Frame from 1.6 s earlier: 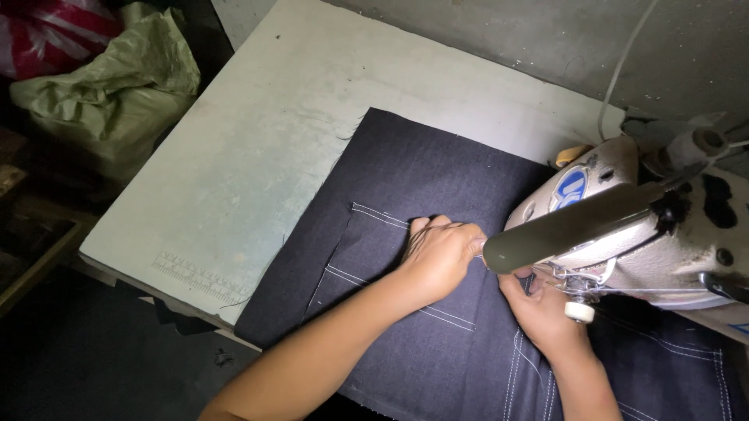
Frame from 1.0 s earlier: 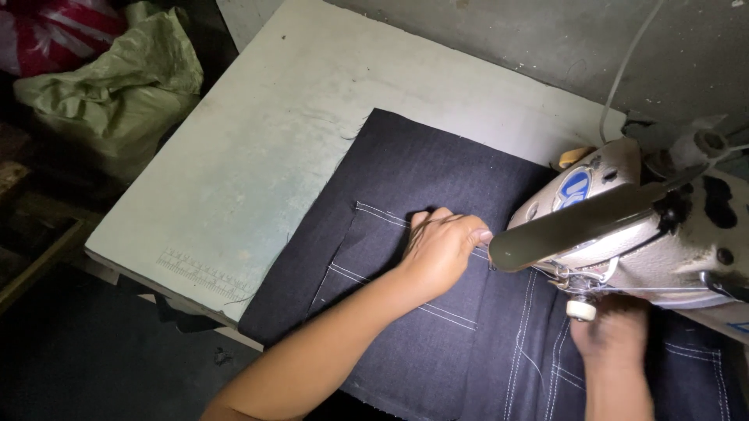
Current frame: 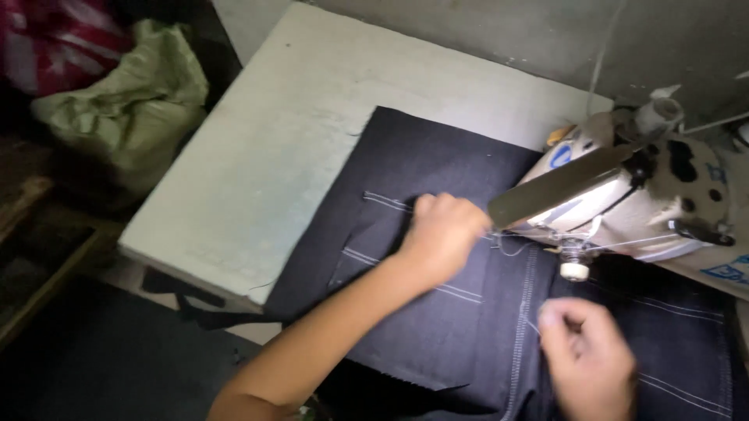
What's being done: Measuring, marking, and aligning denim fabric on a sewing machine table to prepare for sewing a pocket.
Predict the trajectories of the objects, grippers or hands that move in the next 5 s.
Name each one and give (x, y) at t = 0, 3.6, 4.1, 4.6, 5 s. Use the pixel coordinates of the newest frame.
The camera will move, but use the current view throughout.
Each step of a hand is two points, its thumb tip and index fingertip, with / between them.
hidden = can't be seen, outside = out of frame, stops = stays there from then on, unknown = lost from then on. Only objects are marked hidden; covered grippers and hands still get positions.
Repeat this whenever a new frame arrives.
dark denim panel with pockets: (480, 275) (490, 268) (493, 259) (493, 259) (486, 266)
left hand: (458, 234)/(488, 238) (487, 288)/(495, 255) (491, 268)/(492, 243) (467, 268)/(483, 267) (381, 335)/(401, 345)

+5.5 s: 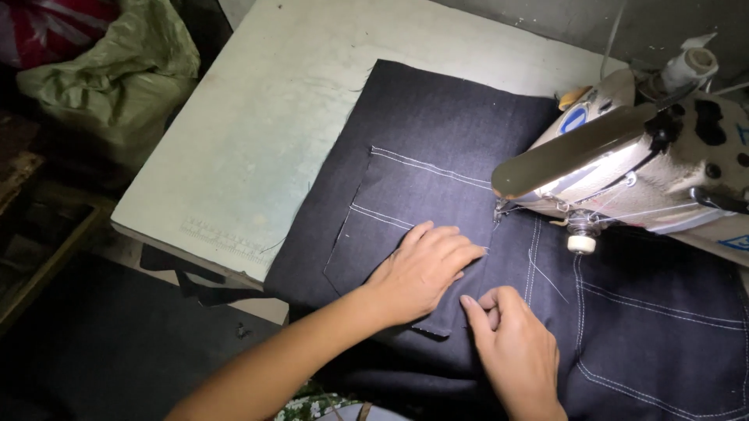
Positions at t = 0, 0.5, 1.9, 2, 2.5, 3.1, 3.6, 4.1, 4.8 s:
dark denim panel with pockets: (480, 240) (475, 238) (481, 247) (480, 244) (481, 244) (489, 245) (483, 244) (482, 216) (486, 205)
left hand: (458, 274)/(478, 253) (447, 281)/(472, 272) (435, 314)/(446, 313) (442, 322)/(442, 312) (443, 319)/(440, 319) (453, 308)/(470, 309) (454, 315)/(467, 308) (459, 275)/(470, 270) (459, 262)/(471, 259)
right hand: (468, 306)/(485, 317) (471, 308)/(474, 297) (476, 323)/(473, 307) (476, 327)/(471, 307) (479, 318)/(472, 303) (504, 377)/(499, 360) (497, 377)/(504, 381) (505, 339)/(509, 343) (504, 331)/(508, 329)

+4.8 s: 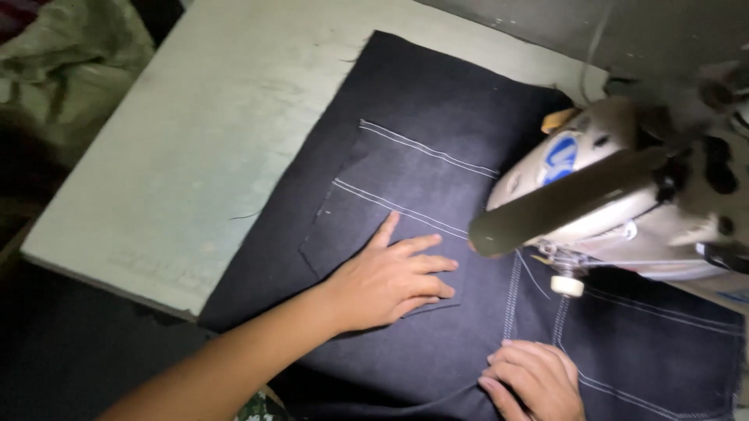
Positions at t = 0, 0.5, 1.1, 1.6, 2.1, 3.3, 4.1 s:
dark denim panel with pockets: (463, 234) (468, 207) (468, 200) (469, 192) (461, 190) (423, 205) (413, 209)
left hand: (434, 300)/(448, 296) (444, 259)/(456, 255) (446, 232)/(458, 231) (432, 151)/(444, 148) (404, 163)/(396, 128) (366, 151)/(390, 143) (305, 216)/(317, 206)
right hand: (483, 376)/(488, 374) (495, 336)/(496, 329) (545, 323)/(541, 311) unknown

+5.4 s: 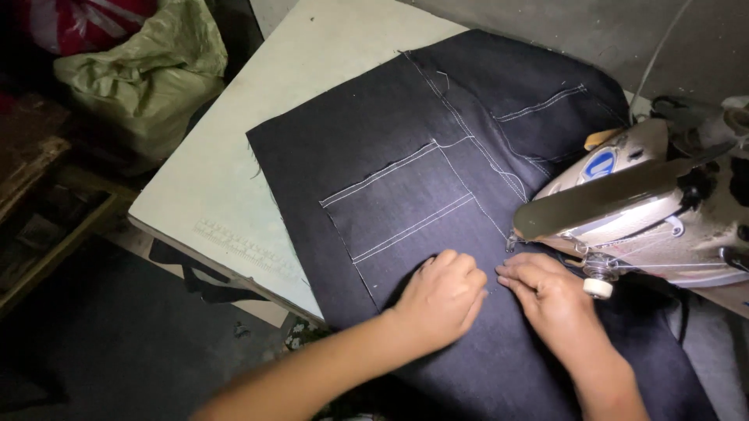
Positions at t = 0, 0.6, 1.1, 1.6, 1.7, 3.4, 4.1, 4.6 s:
dark denim panel with pockets: (466, 203) (467, 202) (469, 201) (469, 202) (469, 200) (476, 188) (442, 206) (443, 208)
left hand: (476, 295)/(469, 293) (490, 295)/(476, 291) (484, 302)/(483, 305) (485, 297)/(492, 279) (484, 296)/(493, 279) (459, 183)/(476, 170) (472, 275)/(494, 245) (489, 296)/(514, 272)
right hand: (503, 281)/(498, 274) (510, 282)/(498, 267) (513, 281)/(503, 271) (527, 319)/(504, 281) (530, 317)/(506, 283) (728, 415)/(737, 379) (519, 315)/(521, 298) (496, 302)/(511, 288)

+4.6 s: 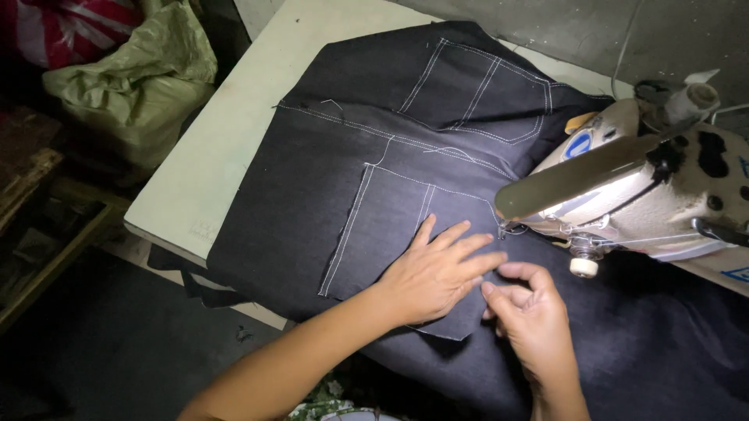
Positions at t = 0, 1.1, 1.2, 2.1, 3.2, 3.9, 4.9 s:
dark denim panel with pockets: (431, 196) (439, 172) (438, 173) (440, 170) (440, 176) (437, 174) (443, 155)
left hand: (478, 281)/(502, 256) (350, 143)/(337, 111) (304, 138)/(305, 95) (425, 251)/(425, 204) (446, 281)/(468, 280) (458, 291)/(458, 299) (467, 262)/(479, 254)
right hand: (486, 286)/(501, 272) (484, 283)/(484, 271) (483, 284)/(485, 271) (477, 289)/(483, 275) (485, 285)/(485, 283) (493, 293)/(484, 277) (521, 299)/(508, 271)

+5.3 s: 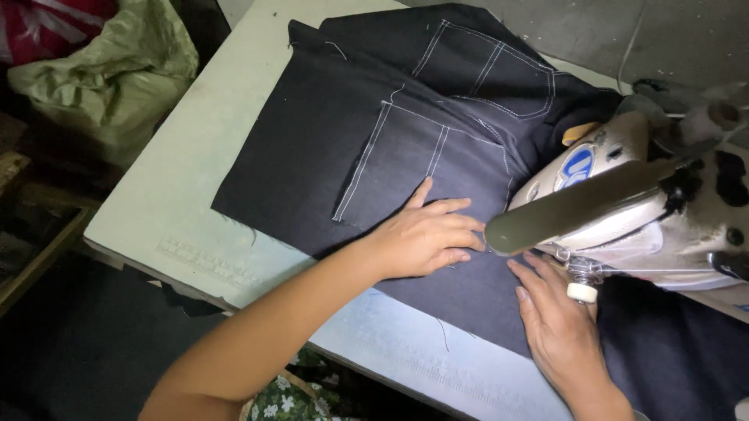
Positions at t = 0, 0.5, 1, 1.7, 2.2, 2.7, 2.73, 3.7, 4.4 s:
dark denim panel with pockets: (442, 145) (445, 138) (448, 143) (522, 264) stops
left hand: (466, 257)/(479, 251) (469, 250)/(483, 244) (470, 250)/(480, 240) (480, 256)/(492, 246) (480, 254)/(494, 246) stops
right hand: (522, 290)/(513, 265) (608, 296)/(599, 292) (609, 298)/(598, 296) outside outside outside outside outside outside

